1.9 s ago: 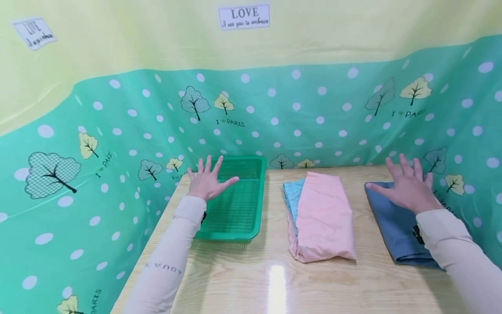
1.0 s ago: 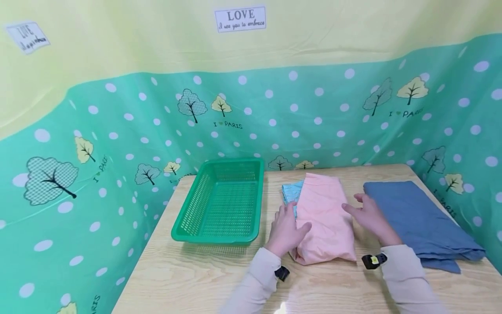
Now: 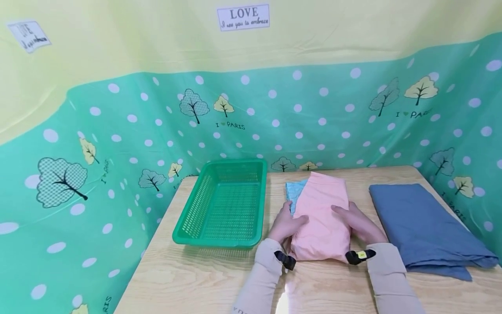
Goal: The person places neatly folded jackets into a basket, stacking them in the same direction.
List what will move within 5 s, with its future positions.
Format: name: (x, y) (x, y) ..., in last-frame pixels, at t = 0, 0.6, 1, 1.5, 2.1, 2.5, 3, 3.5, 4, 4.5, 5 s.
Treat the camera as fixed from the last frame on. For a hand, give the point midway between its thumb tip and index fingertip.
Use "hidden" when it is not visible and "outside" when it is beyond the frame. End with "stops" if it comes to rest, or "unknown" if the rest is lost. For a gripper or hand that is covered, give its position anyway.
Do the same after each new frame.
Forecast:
folded pink and light blue jacket: (321, 217) (319, 217) (320, 215) (320, 214) (322, 210) (320, 207) (316, 203) (307, 203) (300, 203) (293, 206) (282, 208)
left hand: (297, 209) (298, 209) (297, 204) (297, 201) (297, 195) (296, 192) (292, 187) (283, 186) (275, 186) (266, 192) (255, 193)
right hand: (329, 204) (328, 210) (330, 209) (328, 209) (329, 203) (329, 200) (329, 194) (325, 191) (321, 189) (316, 188) (302, 188)

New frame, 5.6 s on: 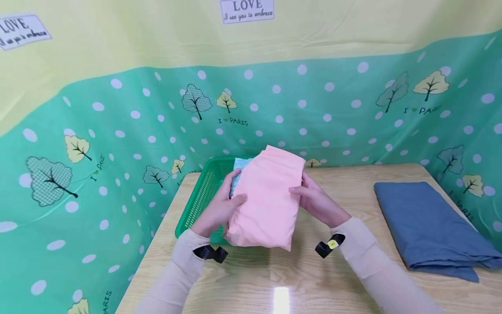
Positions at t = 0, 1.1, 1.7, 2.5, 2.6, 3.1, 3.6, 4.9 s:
folded pink and light blue jacket: (266, 198) (241, 192) (232, 196) (231, 200) (231, 200) (230, 203) (230, 205) (235, 205)
left hand: (241, 181) (214, 177) (205, 183) (206, 187) (207, 188) (208, 191) (211, 192) (223, 200)
right hand: (286, 178) (258, 170) (245, 173) (243, 176) (244, 177) (242, 179) (237, 190) (243, 203)

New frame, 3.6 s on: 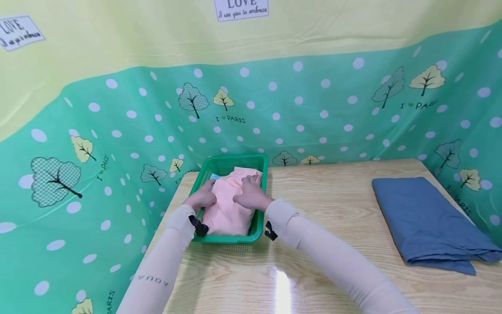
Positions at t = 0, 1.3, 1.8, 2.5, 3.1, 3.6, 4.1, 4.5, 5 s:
left hand: (210, 191) (221, 198) (229, 184) (265, 180) (306, 196) (330, 204) (356, 216) (369, 223) (379, 229)
right hand: (235, 188) (241, 201) (262, 185) (335, 179) (387, 183) (429, 191) (455, 199) (466, 205) (459, 217)

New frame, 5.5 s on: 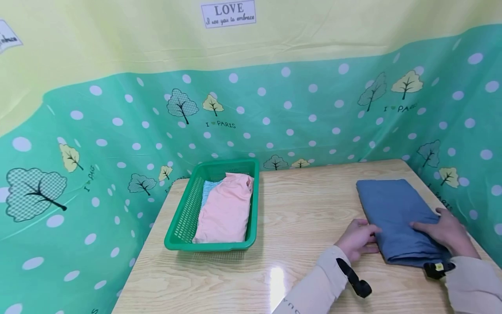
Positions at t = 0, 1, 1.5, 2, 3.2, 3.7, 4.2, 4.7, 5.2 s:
folded dark blue jacket: (402, 222) (393, 227) (390, 226) (386, 225) (350, 208) (332, 203) (315, 198) (298, 198) (277, 197)
left hand: (376, 229) (371, 227) (370, 226) (366, 226) (327, 206) (307, 200) (288, 196) (270, 195) (252, 196)

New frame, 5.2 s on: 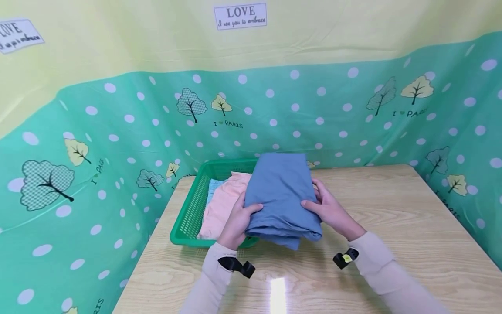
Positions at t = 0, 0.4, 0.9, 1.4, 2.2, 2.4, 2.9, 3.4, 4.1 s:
folded dark blue jacket: (282, 197) (268, 198) (258, 197) (248, 198) (239, 197) (237, 197) (232, 200) stops
left hand: (257, 195) (244, 196) (232, 193) (225, 195) (215, 193) (213, 192) (209, 193) (205, 196) (214, 201)
right hand: (302, 189) (288, 190) (277, 190) (267, 191) (259, 188) (258, 189) (251, 201) (245, 214) (244, 221)

